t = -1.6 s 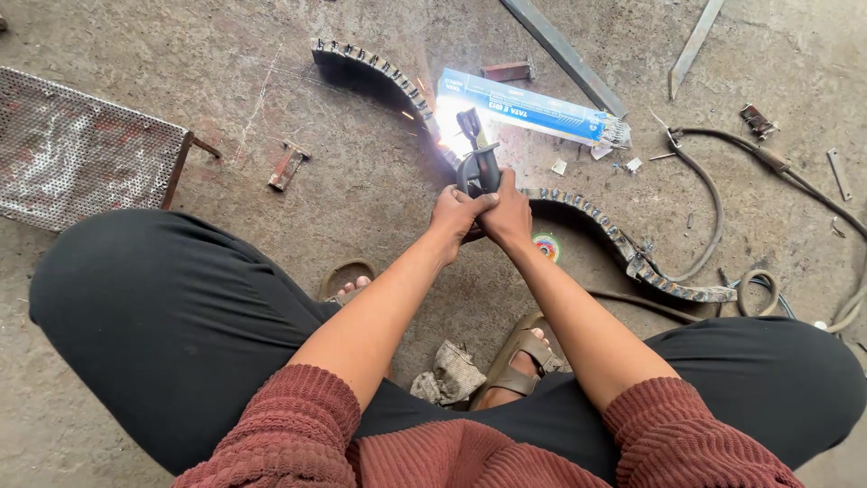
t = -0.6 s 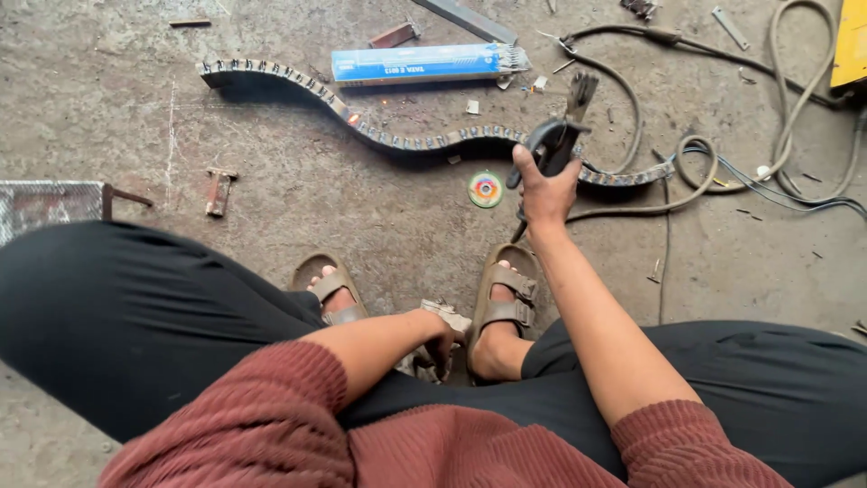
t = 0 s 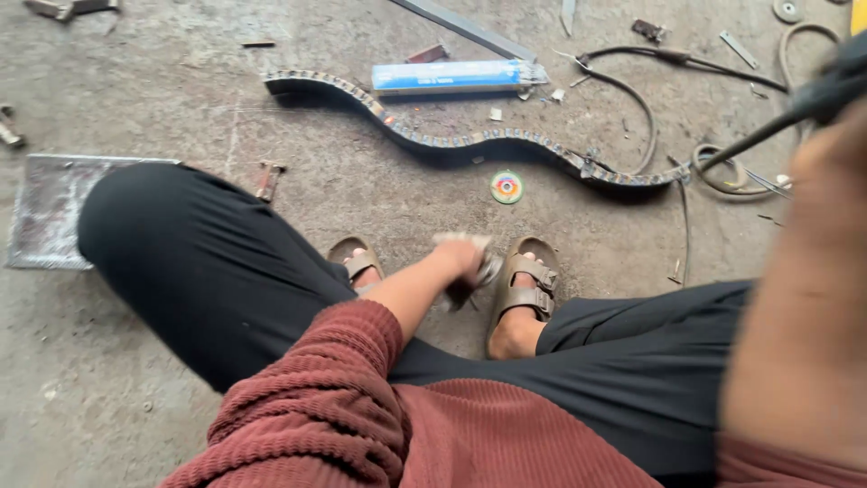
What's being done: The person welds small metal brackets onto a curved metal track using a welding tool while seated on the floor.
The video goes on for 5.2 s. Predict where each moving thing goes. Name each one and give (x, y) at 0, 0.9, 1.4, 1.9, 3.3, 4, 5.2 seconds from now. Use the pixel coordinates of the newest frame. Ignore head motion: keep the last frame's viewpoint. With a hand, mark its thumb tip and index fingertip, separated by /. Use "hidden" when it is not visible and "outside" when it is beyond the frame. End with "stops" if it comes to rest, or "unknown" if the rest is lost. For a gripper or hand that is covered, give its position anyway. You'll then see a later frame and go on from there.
welding electrode holder: (833, 84) (746, 91) (794, 168) (837, 262) (453, 155) (548, 180) (529, 176)
crumpled grey rag: (467, 268) hidden hidden hidden (376, 225) (397, 290) (397, 290)
perforated metal stool: (61, 213) (61, 213) (106, 256) (158, 437) (272, 225) stops
left hand: (475, 278)/(472, 267) (392, 130)/(402, 81) (444, 313)/(484, 278) outside (389, 169)/(393, 138) (479, 220)/(467, 206) (522, 218)/(502, 207)
right hand: (719, 56)/(762, 19) outside/(810, 54) (828, 146)/(770, 133) outside/(846, 196) (442, 194)/(472, 152) (522, 212)/(570, 160) (494, 204)/(556, 158)

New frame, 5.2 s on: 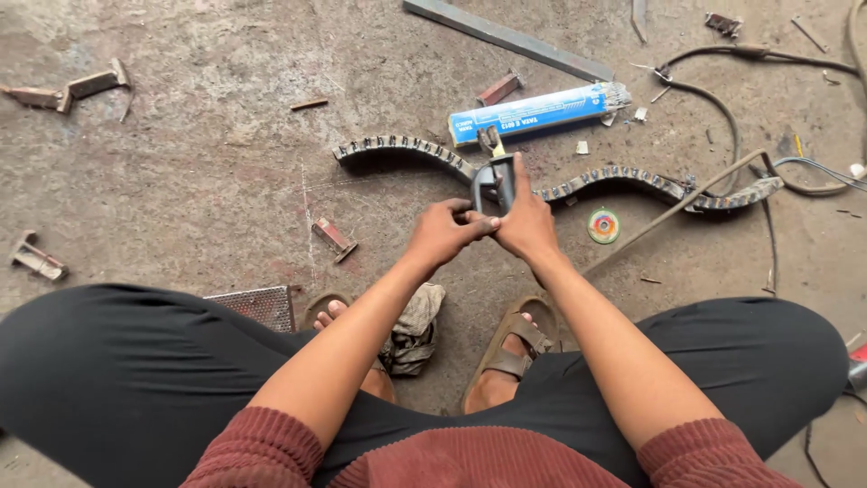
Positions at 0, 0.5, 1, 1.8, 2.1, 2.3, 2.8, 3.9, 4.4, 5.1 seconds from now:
right hand: (468, 217)/(524, 150) (477, 211)/(518, 143) (483, 212)/(518, 144) (479, 206)/(518, 139) (479, 207)/(517, 139) (481, 207)/(517, 139) (476, 210)/(515, 141) (483, 211)/(517, 143) stops

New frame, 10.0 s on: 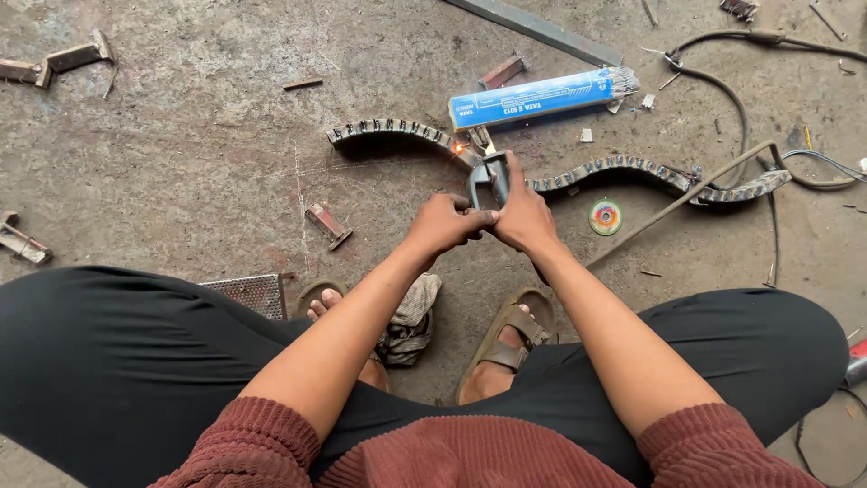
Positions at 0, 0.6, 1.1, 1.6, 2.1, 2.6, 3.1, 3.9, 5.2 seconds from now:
left hand: (494, 217)/(479, 226) (493, 218)/(479, 227) (494, 218)/(480, 227) (493, 218)/(480, 225) (496, 218)/(480, 227) (494, 218)/(480, 227) (494, 214)/(481, 221) (490, 217)/(493, 200) (497, 214)/(481, 222)

